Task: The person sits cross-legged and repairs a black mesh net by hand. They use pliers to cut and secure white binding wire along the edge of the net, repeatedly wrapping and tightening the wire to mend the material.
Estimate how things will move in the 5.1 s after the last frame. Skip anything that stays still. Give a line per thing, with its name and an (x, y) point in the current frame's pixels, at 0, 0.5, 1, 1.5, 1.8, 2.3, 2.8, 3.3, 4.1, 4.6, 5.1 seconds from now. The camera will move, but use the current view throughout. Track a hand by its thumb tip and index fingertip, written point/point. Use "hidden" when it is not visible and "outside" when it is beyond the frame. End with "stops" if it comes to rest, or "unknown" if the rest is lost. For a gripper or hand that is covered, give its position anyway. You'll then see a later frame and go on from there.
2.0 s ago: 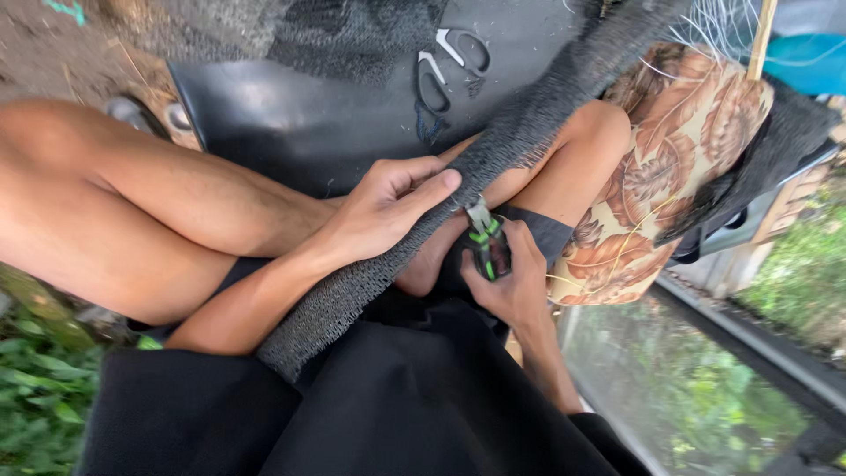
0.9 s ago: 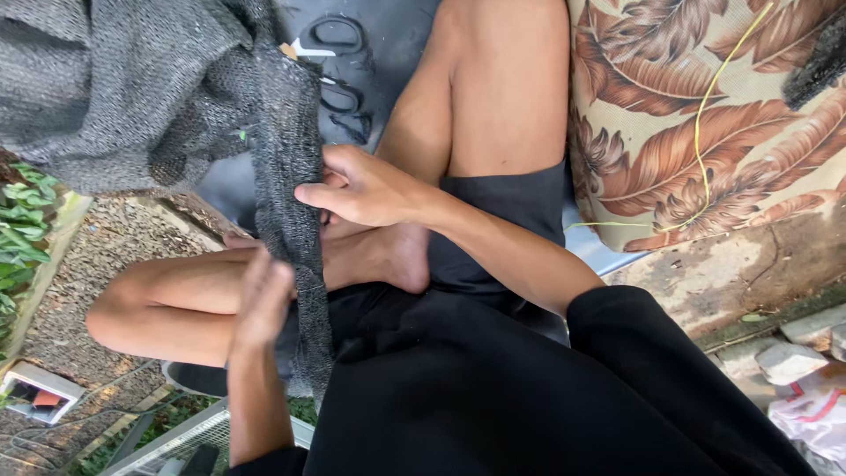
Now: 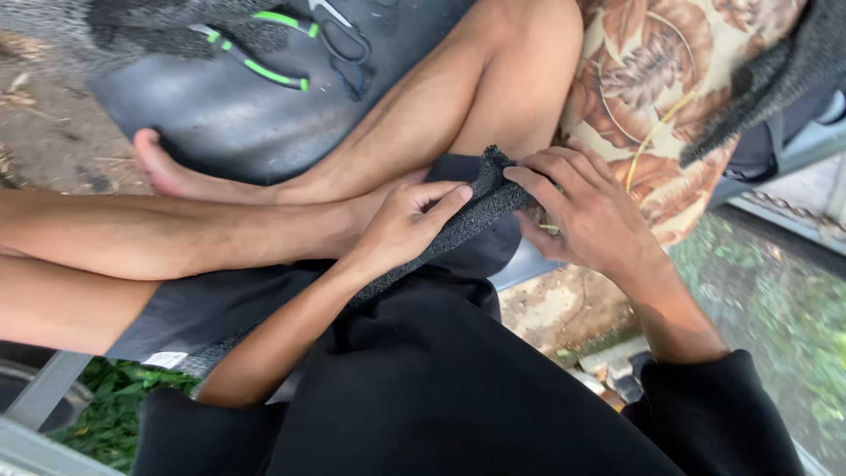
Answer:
stick wrapped in black mesh net: (390, 268) (409, 278) (287, 327) (303, 319) (434, 269) (309, 326) (307, 314) (318, 313) (310, 303) (312, 308) (305, 310)
left hand: (469, 192)/(479, 190) (517, 193)/(514, 183) (528, 179)/(514, 165) (527, 186)/(517, 169) (528, 194)/(533, 189) (550, 190)/(546, 187) (554, 193)/(539, 194) (554, 184)/(552, 186) (564, 173)/(561, 172) (573, 195)/(573, 194) (570, 211)/(579, 183)
right hand: (520, 213)/(511, 169) (494, 248)/(488, 221) (497, 245)/(491, 218) (497, 244)/(490, 223) (490, 255)/(483, 233) (536, 256)/(530, 245) (395, 283)/(393, 234) (635, 239)/(583, 210) (523, 233)/(519, 217) (525, 236)/(609, 198) (584, 215)/(583, 193)

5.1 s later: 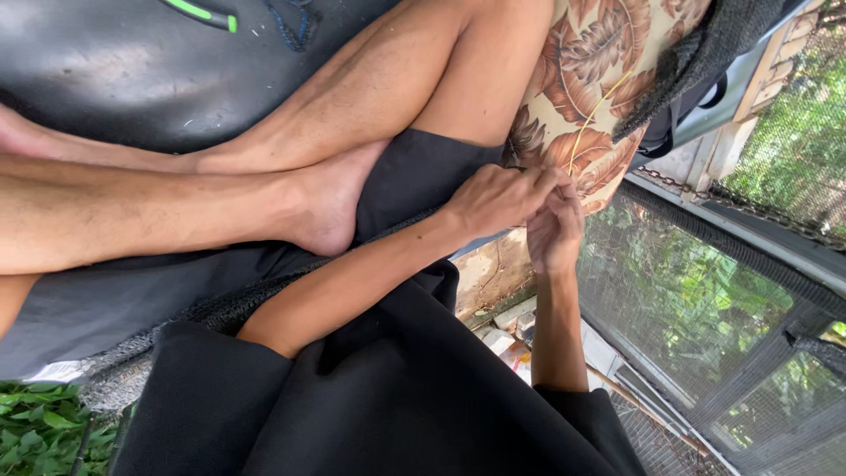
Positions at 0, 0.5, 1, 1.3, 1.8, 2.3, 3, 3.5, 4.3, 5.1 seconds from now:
stick wrapped in black mesh net: (251, 297) (246, 305) (241, 306) (246, 309) (212, 328) (376, 244) (234, 294) (322, 273) (233, 316) (271, 291)
yellow wire: (579, 135) (579, 135) (579, 135) (579, 135) (579, 135) (579, 135) (579, 135) (579, 135) (592, 153) (549, 161)
left hand: (539, 186)/(551, 158) (529, 198)/(547, 171) (524, 201)/(540, 171) (528, 203)/(544, 173) (553, 180)/(551, 162) (548, 220)/(589, 190) (547, 169)/(547, 155) (470, 235)/(476, 193) (323, 236)/(320, 185) (365, 164)/(372, 143)
right hand: (549, 191)/(547, 169) (527, 212)/(546, 182) (461, 318)/(477, 309) (510, 257)/(548, 222) (523, 218)/(519, 186) (535, 220)/(521, 201) (513, 198)/(509, 187) (522, 197)/(522, 192) (471, 188)/(478, 137) (406, 142)/(396, 138)

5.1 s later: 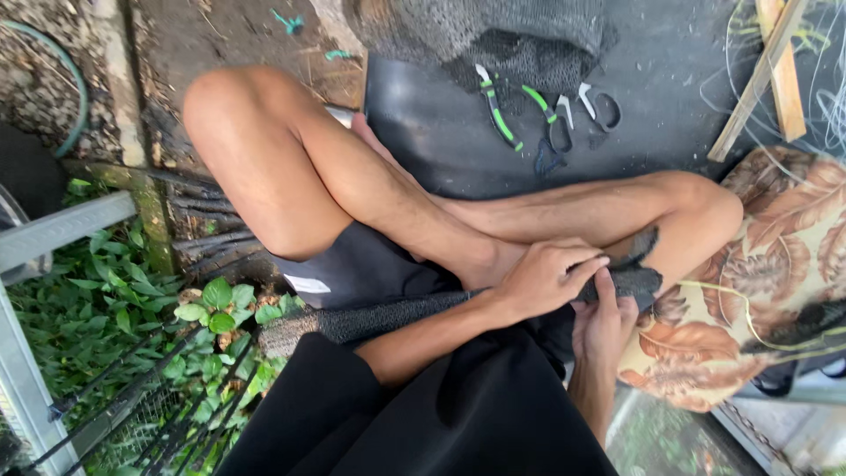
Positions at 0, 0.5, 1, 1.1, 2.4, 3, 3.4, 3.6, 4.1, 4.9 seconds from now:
stick wrapped in black mesh net: (443, 304) (442, 301) (434, 293) (444, 290) (397, 289) (405, 294) (433, 306) (427, 305) (439, 307) (434, 304)
left hand: (597, 264)/(603, 256) (608, 274)/(616, 266) (599, 264)/(607, 262) (600, 270)/(606, 268) (554, 331)/(557, 324) (575, 340)/(588, 329) (560, 322)/(556, 319) (529, 316)/(524, 326) (548, 301)/(538, 305) (552, 292)/(550, 296)
right hand: (605, 268)/(596, 261) (622, 276)/(602, 271) (631, 290)/(604, 286) (623, 299)/(640, 295) (609, 340)/(631, 327) (603, 352)/(632, 328) (588, 347)/(596, 331) (590, 341)/(602, 329) (587, 332)/(601, 324) (591, 324)/(601, 322)

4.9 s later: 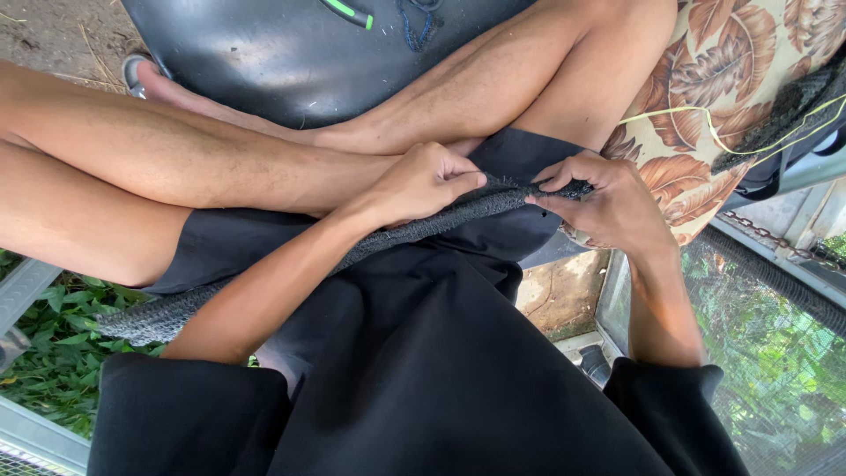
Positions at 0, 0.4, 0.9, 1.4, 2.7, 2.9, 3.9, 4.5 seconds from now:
stick wrapped in black mesh net: (360, 249) (311, 256) (315, 250) (301, 249) (386, 238) (375, 237) (388, 227) (406, 210)
left hand: (481, 181)/(485, 185) (507, 197)/(502, 191) (510, 198)/(521, 186) (512, 193)/(522, 183) (511, 178)/(503, 176) (496, 169)/(473, 186) (482, 184)/(493, 178) (434, 183)/(425, 143)
right hand: (537, 200)/(549, 192) (533, 200)/(544, 191) (532, 200)/(542, 178) (533, 183)/(523, 164) (528, 182)/(532, 172) (527, 182)/(536, 173) (673, 187)/(661, 185) (447, 193)/(437, 167)

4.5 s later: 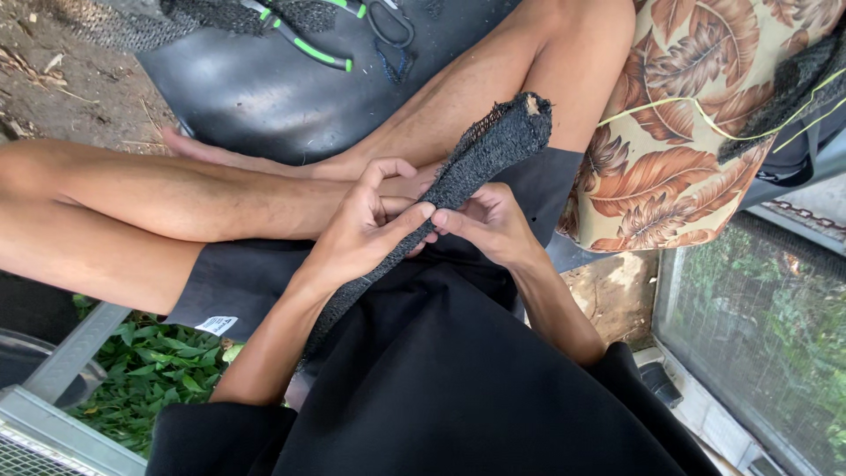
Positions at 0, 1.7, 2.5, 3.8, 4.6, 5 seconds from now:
stick wrapped in black mesh net: (403, 238) (284, 215) (272, 243) (265, 246) (279, 245) (239, 233)
left hand: (424, 211)/(414, 174) (283, 187)/(311, 186) (264, 199)/(297, 205) (253, 214)/(287, 206) (269, 212)/(306, 218) (224, 203)/(265, 195)
right hand: (440, 217)/(429, 195) outside outside outside outside outside

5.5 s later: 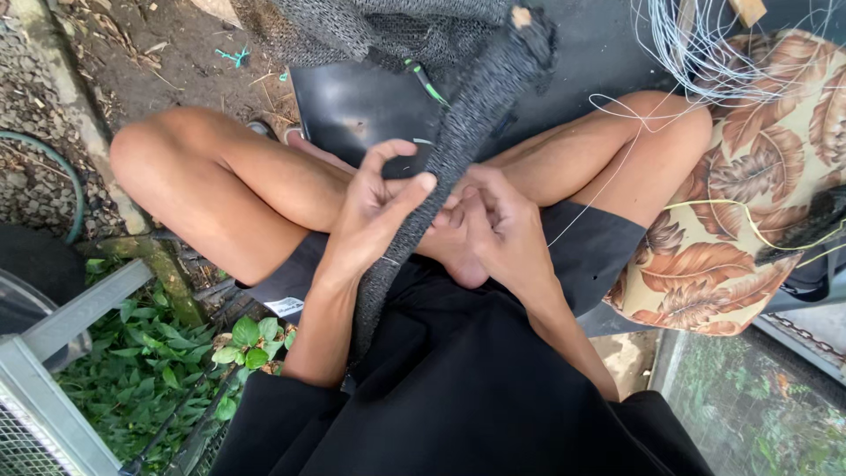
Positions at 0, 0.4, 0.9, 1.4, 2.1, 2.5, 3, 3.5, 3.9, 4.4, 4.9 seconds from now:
stick wrapped in black mesh net: (423, 205) (416, 218) (422, 223) (420, 210) (419, 221) (423, 212) (424, 214) (424, 216) (423, 223) (424, 229) (426, 230)
strand of white binding wire: (611, 178) (600, 189) (572, 193) (583, 206) (586, 200) (588, 201) (596, 202) (595, 199) (587, 198) (580, 191) (586, 189)
left hand: (423, 181)/(412, 152) (425, 186)/(401, 145) (439, 182)/(447, 162) (436, 184)/(429, 156) (431, 189)/(433, 168) (444, 206)/(441, 169) (442, 196)/(435, 170) (442, 196)/(436, 171) (435, 198)/(445, 182) (440, 207)/(447, 193) (445, 208)/(451, 192)
right hand: (467, 191)/(459, 188) (456, 216)/(441, 207) (448, 202)/(433, 202) (447, 207)/(440, 194) (450, 209)/(442, 208) (440, 218)/(440, 209) (453, 214)/(454, 204) (456, 203)/(457, 204) (454, 210)/(457, 210) (455, 228)/(461, 226) (457, 225)/(457, 231)

